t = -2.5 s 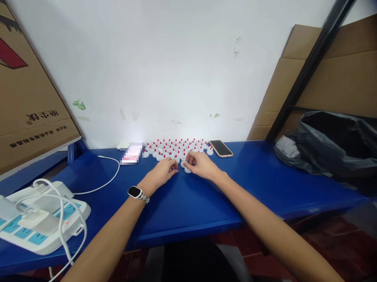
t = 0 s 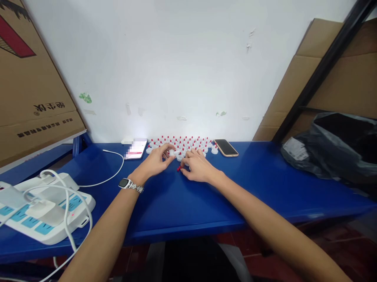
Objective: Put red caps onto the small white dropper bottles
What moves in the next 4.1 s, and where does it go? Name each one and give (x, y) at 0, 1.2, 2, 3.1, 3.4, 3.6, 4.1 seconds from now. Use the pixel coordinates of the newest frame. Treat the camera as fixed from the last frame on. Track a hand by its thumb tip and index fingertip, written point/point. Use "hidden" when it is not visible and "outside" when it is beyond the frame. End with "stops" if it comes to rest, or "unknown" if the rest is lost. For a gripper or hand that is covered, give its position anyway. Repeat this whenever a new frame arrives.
white dropper nozzle lid: hidden (180, 157) (180, 151) (173, 153) (174, 153) (176, 154) (179, 159)
small red cap: (181, 170) (184, 178) (184, 178) (181, 176) (183, 174) stops
left hand: (175, 157)/(176, 150) (174, 155)/(175, 154) (184, 154)/(184, 148) (178, 154)/(177, 151) (178, 155)/(178, 152) (180, 158)/(178, 152) (174, 159)/(176, 159)
right hand: (182, 170)/(183, 168) (179, 152)/(184, 152) (182, 141)/(185, 154) (183, 182)/(182, 179) (179, 172)/(180, 171) (182, 161)/(183, 160) (181, 157)/(179, 158)

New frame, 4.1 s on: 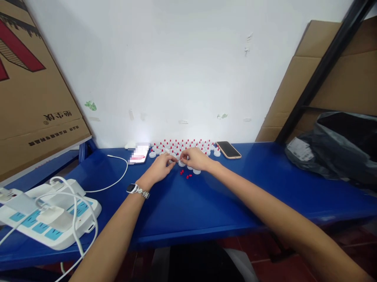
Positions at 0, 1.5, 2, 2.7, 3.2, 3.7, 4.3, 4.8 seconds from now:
white dropper nozzle lid: hidden (176, 154) (175, 165) stops
white dropper nozzle lid: hidden hidden hidden hidden (169, 155) (173, 154) (175, 177) (175, 177)
left hand: (177, 163)/(178, 163) (178, 155)/(178, 153) (178, 169)/(176, 163) (167, 164)/(166, 163) (175, 157)/(172, 150) (178, 157)/(179, 152) (178, 179)/(177, 175) (179, 166)/(176, 165)
right hand: (183, 160)/(181, 161) (190, 154)/(195, 163) (189, 161)/(189, 165) (177, 154)/(179, 154) (171, 149)/(175, 153) (191, 145)/(194, 154) (187, 163)/(189, 164) (189, 152)/(191, 152)

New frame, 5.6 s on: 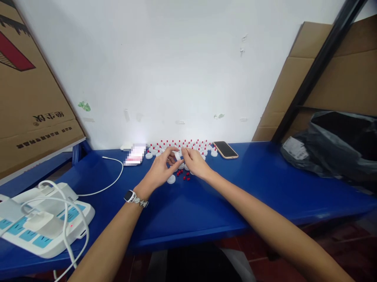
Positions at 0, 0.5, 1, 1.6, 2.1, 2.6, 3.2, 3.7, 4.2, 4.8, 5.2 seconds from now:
white dropper nozzle lid: (178, 155) (171, 157) (181, 174) (181, 182) stops
white dropper nozzle lid: hidden hidden hidden hidden (184, 152) (179, 157) (181, 153) (176, 157) (176, 159) (177, 159) (178, 161)
small red cap: hidden hidden hidden hidden hidden hidden hidden (184, 157) (197, 186) (198, 180) hidden
left hand: (183, 161)/(181, 153) (174, 161)/(174, 155) (178, 164)/(177, 165) (175, 169)/(170, 170) (175, 160)/(173, 156) (184, 163)/(182, 153) (184, 152)/(182, 161) (178, 162)/(180, 154) (180, 163)/(179, 157) stops
right hand: (181, 149)/(184, 160) (185, 161)/(189, 165) (181, 171)/(182, 173) (189, 154)/(189, 152) (186, 149)/(185, 149) (183, 151)/(187, 161) (186, 148)/(189, 161) (185, 156)/(188, 164) (184, 153)/(182, 158) (201, 181)/(200, 179) (187, 161)/(186, 158)

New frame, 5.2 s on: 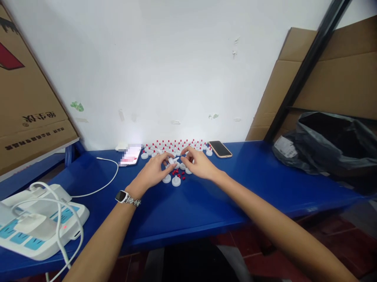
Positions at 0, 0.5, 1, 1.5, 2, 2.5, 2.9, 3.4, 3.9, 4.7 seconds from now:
white dropper nozzle lid: (173, 161) (187, 176) (196, 182) (182, 177) stops
left hand: (176, 165)/(174, 158) (177, 167)/(177, 164) (177, 168)/(176, 168) (176, 168)/(176, 168) (177, 175)/(175, 172) (169, 175)/(166, 174) (170, 172)/(165, 169) (169, 170)/(166, 170) (170, 159)/(170, 160) (179, 160)/(177, 151)
right hand: (181, 160)/(180, 158) (190, 167)/(192, 168) (194, 177)/(195, 179) (187, 168)/(186, 166) (187, 169)/(186, 169) (187, 171)/(185, 166) (183, 179)/(183, 171) (172, 178)/(174, 174) (179, 149)/(181, 147) (179, 149)/(181, 160)

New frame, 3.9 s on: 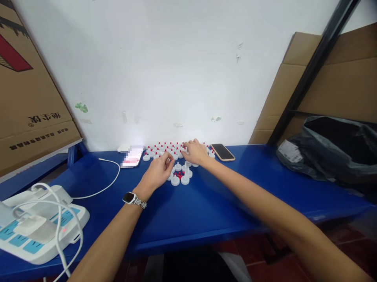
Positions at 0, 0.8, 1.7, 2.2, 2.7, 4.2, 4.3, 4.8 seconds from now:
white dropper nozzle lid: hidden (178, 159) (159, 146) (176, 160) hidden hidden hidden hidden
left hand: (173, 161)/(173, 163) (182, 163)/(180, 154) (168, 151)/(167, 146) (179, 164)/(179, 156) (165, 160)/(168, 159) (170, 156)/(169, 151) (172, 158)/(171, 151) (167, 158)/(165, 152)
right hand: (182, 152)/(184, 149) (182, 152)/(184, 163) (187, 145)/(190, 159) (181, 155)/(181, 155) (180, 154)/(182, 154) (183, 156)/(189, 164) (179, 162)/(184, 167) (176, 150)/(177, 151)

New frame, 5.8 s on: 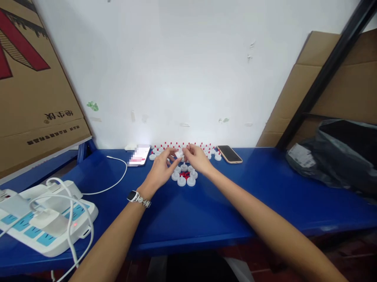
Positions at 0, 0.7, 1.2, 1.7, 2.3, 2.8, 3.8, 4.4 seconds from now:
white dropper nozzle lid: hidden hidden hidden hidden (170, 153) (183, 157) (168, 162) (163, 157)
left hand: (181, 158)/(179, 151) (175, 150)/(177, 156) (181, 161)/(179, 154) (160, 159)/(162, 154) (173, 159)/(169, 151) (186, 160)/(185, 152) (171, 164)/(168, 161) (163, 167)/(164, 168)
right hand: (183, 148)/(186, 154) (193, 145)/(197, 157) (181, 156)/(181, 156) (175, 158)/(176, 157) (173, 147)/(176, 151) (187, 151)/(191, 162) (171, 159)/(170, 159) (168, 158)/(169, 157)

